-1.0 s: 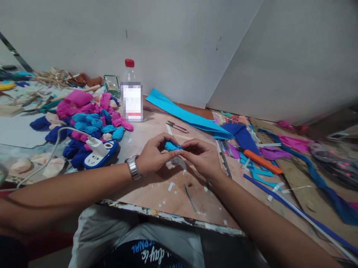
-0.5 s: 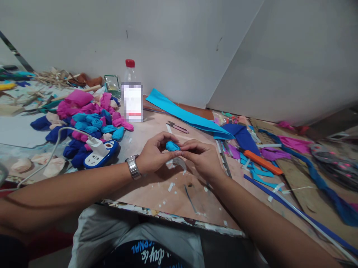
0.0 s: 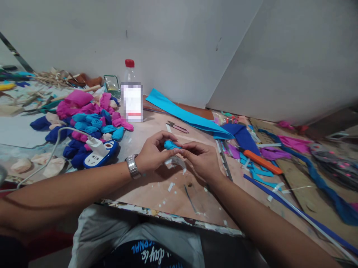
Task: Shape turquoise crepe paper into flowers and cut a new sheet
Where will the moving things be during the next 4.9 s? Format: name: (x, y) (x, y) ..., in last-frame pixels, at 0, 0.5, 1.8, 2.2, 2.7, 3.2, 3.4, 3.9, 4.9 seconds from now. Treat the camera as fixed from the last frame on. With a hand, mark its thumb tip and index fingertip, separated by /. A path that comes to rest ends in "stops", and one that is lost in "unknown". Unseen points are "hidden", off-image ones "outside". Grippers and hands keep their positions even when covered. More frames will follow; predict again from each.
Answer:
turquoise crepe paper flower: (171, 145) (173, 145) (175, 143) (175, 144) (181, 141) (184, 143) (186, 145) (184, 150) (186, 145)
left hand: (181, 151)/(175, 140) (183, 153)/(177, 139) (181, 151)/(177, 140) (181, 150)/(179, 142) (182, 154)/(179, 147) (180, 152)/(177, 154) (181, 153)/(178, 154) stops
right hand: (178, 150)/(179, 147) (180, 149)/(182, 150) (179, 150)/(180, 149) (180, 150)/(181, 149) (181, 148)/(184, 147) (176, 152)/(177, 147) (177, 152)/(180, 150) (175, 159)/(178, 152) (178, 152)/(180, 150)

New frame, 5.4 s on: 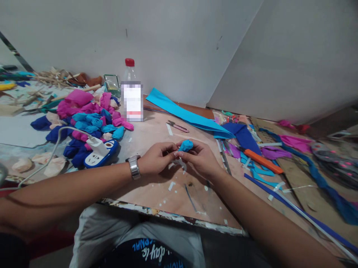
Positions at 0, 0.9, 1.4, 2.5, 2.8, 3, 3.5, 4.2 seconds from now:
left hand: (182, 152)/(177, 158) (178, 151)/(176, 155) (177, 152)/(175, 154) (174, 153)/(173, 156) (175, 153)/(173, 155) (176, 154)/(173, 156) (177, 155)/(174, 157) (177, 151)/(175, 156)

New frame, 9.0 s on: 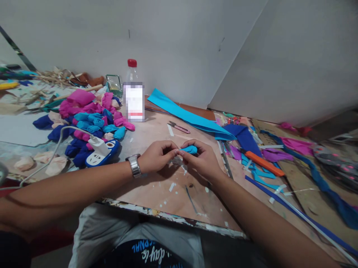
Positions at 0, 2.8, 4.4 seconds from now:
turquoise crepe paper sheet: (191, 118) (191, 118) (198, 123)
left hand: (182, 151)/(179, 155) (174, 144)/(175, 146) (175, 138)/(173, 139)
right hand: (178, 152)/(182, 149) (111, 110)/(100, 111) (208, 109)/(209, 114)

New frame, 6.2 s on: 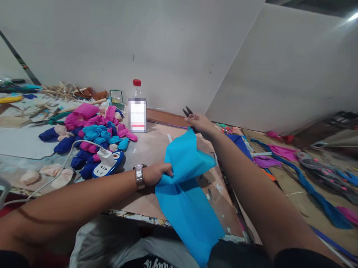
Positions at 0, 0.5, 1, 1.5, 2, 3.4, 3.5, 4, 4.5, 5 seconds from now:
turquoise crepe paper sheet: (187, 186) (189, 187) (191, 167) (186, 158) (175, 156) (173, 144) (174, 143) (172, 141) stops
pink thread snips: (191, 115) (195, 124) (203, 111) (212, 98) (196, 151) (195, 195) (195, 191) (199, 197) stops
right hand: (185, 118)/(190, 121) (189, 134)/(196, 132) unknown

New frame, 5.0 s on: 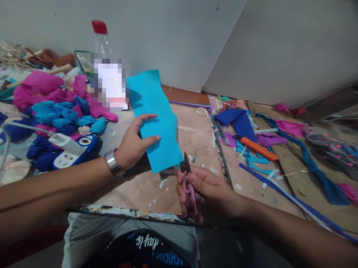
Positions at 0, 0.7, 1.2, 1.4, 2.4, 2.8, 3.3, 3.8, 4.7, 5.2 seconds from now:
pink thread snips: (189, 187) (188, 186) (187, 186) (187, 185) (186, 180) (187, 188) (191, 185) (195, 178) (201, 175) (200, 177)
left hand: (160, 137)/(157, 116) (158, 132)/(154, 115) (161, 132)/(140, 103) (163, 130)/(148, 106) (164, 131)/(166, 139) (166, 139)/(172, 141) (158, 142)/(173, 139) (158, 147)/(171, 139) (156, 147)/(178, 138) (153, 146)/(178, 138)
right hand: (187, 173)/(180, 180) (189, 174)/(175, 174) (186, 181)/(174, 185) (189, 180)/(175, 182) (187, 176)/(175, 176) (185, 182)/(174, 185) (188, 176)/(175, 183) (192, 166)/(179, 175) (197, 163)/(183, 178) (197, 167)/(184, 179)

